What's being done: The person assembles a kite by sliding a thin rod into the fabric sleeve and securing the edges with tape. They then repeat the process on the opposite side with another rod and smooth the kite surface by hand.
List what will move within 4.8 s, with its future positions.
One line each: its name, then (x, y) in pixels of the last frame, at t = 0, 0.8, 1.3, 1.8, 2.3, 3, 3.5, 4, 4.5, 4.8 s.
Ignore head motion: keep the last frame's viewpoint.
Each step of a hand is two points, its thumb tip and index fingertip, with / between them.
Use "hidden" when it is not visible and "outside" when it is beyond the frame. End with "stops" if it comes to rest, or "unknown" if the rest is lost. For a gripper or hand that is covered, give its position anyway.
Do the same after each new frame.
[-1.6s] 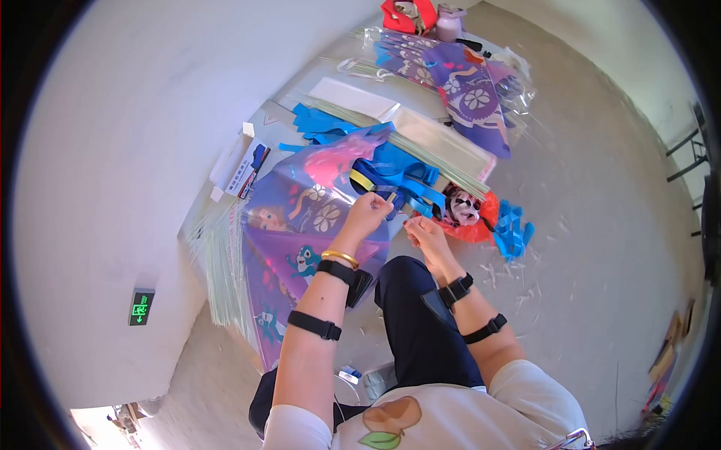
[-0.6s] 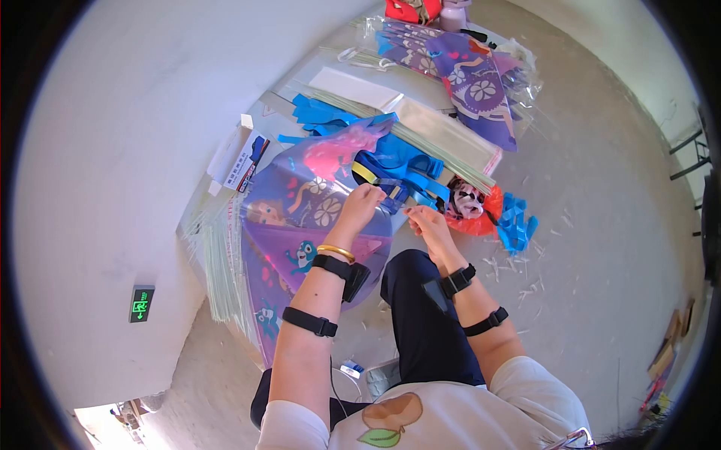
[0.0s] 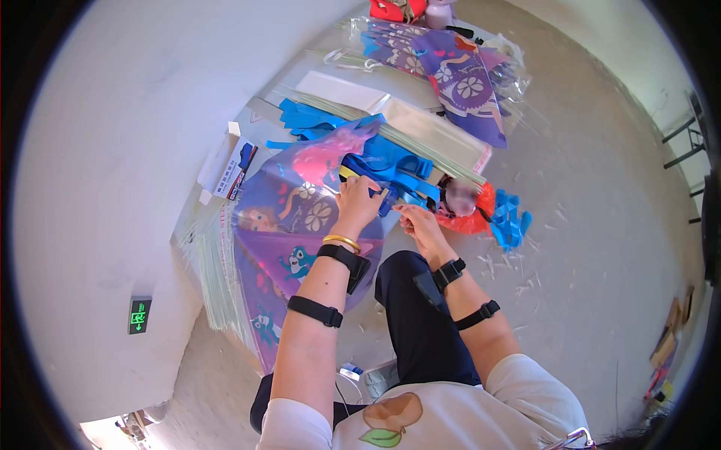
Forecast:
left hand: (380, 196)/(374, 191) (384, 193)/(372, 191) (383, 196)/(373, 190) (369, 202)/(364, 203) (340, 260)/(333, 260) (362, 223)/(358, 221) (369, 189)/(368, 189) (375, 191)/(370, 191) (377, 190)/(369, 191) (383, 193)/(369, 191)
right hand: (404, 208)/(395, 209) (403, 206)/(395, 208) (402, 207)/(395, 208) (397, 202)/(395, 201) (380, 242)/(381, 242) (393, 233)/(387, 235) (401, 205)/(393, 207) stops

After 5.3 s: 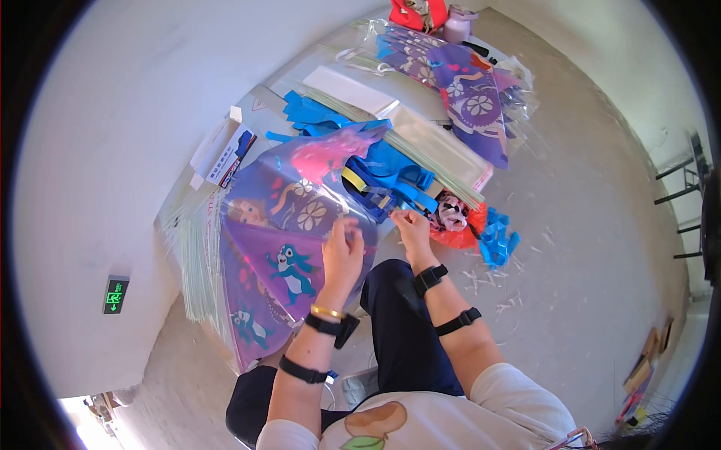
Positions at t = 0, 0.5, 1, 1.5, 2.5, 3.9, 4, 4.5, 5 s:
small piece of clear tape: (395, 211) (375, 238) (237, 351) (243, 365) (241, 367) (240, 365) (240, 365) (240, 365) hidden
left hand: (359, 234)/(355, 223) (312, 362)/(308, 354) (277, 379)/(260, 371) (269, 368)/(247, 361) (259, 369)/(246, 371) (252, 373)/(240, 370) (255, 375)/(242, 372) (261, 374)/(247, 373) (254, 371)/(246, 370)
right hand: (393, 212)/(390, 215) (379, 245)/(371, 245) (235, 352)/(237, 352) (237, 363)/(241, 361) (238, 364)/(241, 359) (299, 363)/(307, 357) (305, 360)/(314, 354) (319, 357)/(327, 350) (339, 311)/(347, 305)

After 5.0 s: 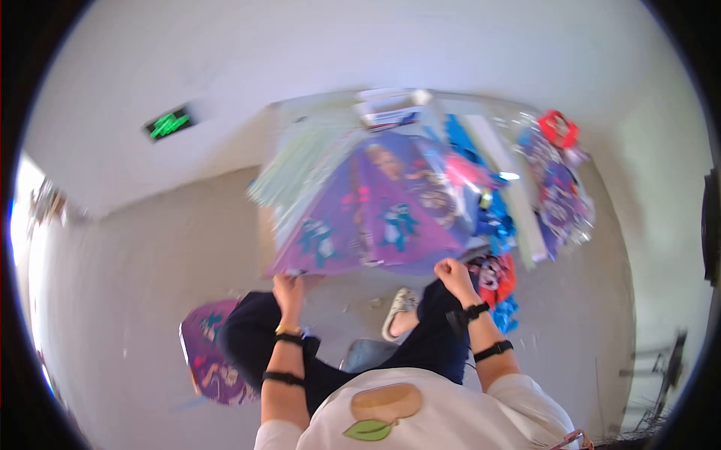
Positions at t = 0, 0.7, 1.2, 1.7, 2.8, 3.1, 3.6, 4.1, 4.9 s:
small piece of clear tape: hidden (495, 210) (497, 224) (359, 246) (298, 221) stops
left hand: (298, 277)/(287, 272) (340, 319)/(331, 306) (346, 311)/(337, 299) (314, 264)/(303, 247) (304, 246)/(293, 227) (302, 247)/(292, 227) (301, 247)/(291, 227) (300, 245)/(292, 227) (295, 244)/(293, 228)
right hand: (436, 268)/(440, 269) (499, 218)/(496, 211) (502, 225)/(503, 225) (371, 247)/(362, 245) (309, 227)/(300, 222) stops

